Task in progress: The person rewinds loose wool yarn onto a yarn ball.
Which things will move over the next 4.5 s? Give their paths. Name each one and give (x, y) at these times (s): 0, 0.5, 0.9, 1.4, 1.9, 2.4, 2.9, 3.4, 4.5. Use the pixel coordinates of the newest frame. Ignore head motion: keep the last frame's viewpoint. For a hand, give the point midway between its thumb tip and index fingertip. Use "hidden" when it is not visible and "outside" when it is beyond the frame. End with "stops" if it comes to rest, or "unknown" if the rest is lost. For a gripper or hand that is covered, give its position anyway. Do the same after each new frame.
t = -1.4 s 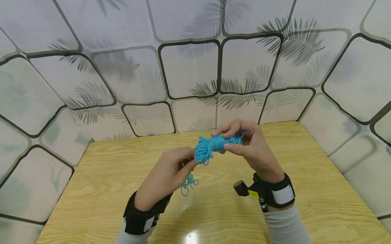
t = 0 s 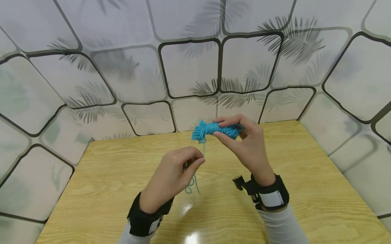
blue yarn bundle with loose strand: (214, 129) (208, 148) (205, 160) (211, 139) (217, 127) (224, 129) (215, 182) (216, 163) (219, 125)
left hand: (204, 163) (191, 154) (194, 154) (201, 160) (207, 165) (205, 162) (194, 151) (191, 151) (204, 165)
right hand: (218, 132) (214, 148) (206, 160) (210, 141) (223, 129) (232, 132) (219, 178) (213, 160) (226, 126)

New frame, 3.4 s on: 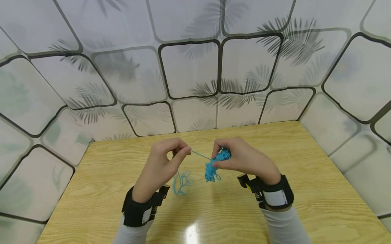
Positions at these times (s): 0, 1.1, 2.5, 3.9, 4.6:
blue yarn bundle with loose strand: (216, 163) (219, 126) (210, 154) (213, 137) (210, 165)
left hand: (191, 152) (203, 166) (200, 160) (206, 172) (192, 159)
right hand: (213, 161) (225, 127) (207, 155) (215, 134) (206, 168)

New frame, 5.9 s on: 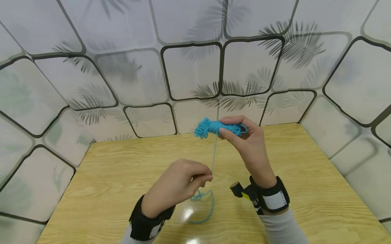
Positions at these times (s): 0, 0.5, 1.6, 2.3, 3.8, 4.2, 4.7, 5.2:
blue yarn bundle with loose strand: (218, 128) (216, 193) (213, 134) (214, 167) (212, 138) (206, 190) (209, 159) (212, 139)
left hand: (212, 179) (199, 163) (207, 174) (204, 167) (214, 173) (201, 164) (197, 171) (209, 175)

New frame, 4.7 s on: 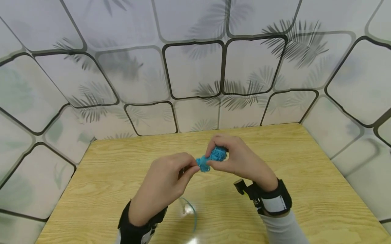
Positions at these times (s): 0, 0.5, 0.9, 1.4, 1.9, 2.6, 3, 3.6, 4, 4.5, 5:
blue yarn bundle with loose strand: (211, 159) (214, 138) (213, 146) (213, 186) (213, 150) (213, 143) (215, 187) (215, 156) (215, 146) (219, 133) (214, 150)
left hand: (199, 170) (211, 174) (215, 175) (200, 162) (209, 178) (218, 179) (206, 164) (204, 171) (206, 171) (216, 180) (210, 172)
right hand: (207, 161) (217, 138) (219, 147) (211, 187) (212, 152) (219, 145) (215, 185) (213, 159) (214, 147) (223, 134) (224, 149)

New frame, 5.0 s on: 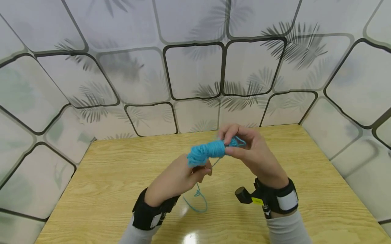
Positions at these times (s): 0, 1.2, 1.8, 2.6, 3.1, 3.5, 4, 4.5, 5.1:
blue yarn bundle with loose strand: (214, 150) (216, 139) (210, 138) (206, 183) (210, 169) (213, 164) (211, 139) (210, 145) (210, 187)
left hand: (210, 173) (209, 173) (208, 172) (199, 159) (205, 167) (208, 169) (214, 175) (212, 173) (197, 162)
right hand: (223, 150) (217, 138) (220, 141) (210, 177) (209, 167) (211, 162) (214, 139) (220, 147) (212, 183)

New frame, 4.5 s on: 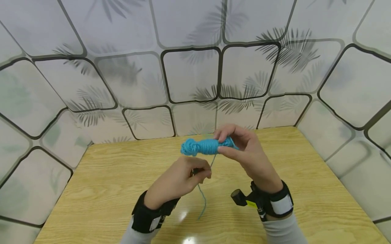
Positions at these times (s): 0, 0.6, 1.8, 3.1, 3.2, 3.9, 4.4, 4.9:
blue yarn bundle with loose strand: (208, 146) (207, 188) (216, 138) (210, 171) (210, 165) (211, 142) (207, 147) (206, 185)
left hand: (210, 175) (195, 164) (216, 184) (197, 167) (199, 169) (210, 179) (208, 172) (194, 157)
right hand: (217, 149) (209, 184) (218, 138) (210, 169) (210, 165) (215, 142) (219, 147) (212, 177)

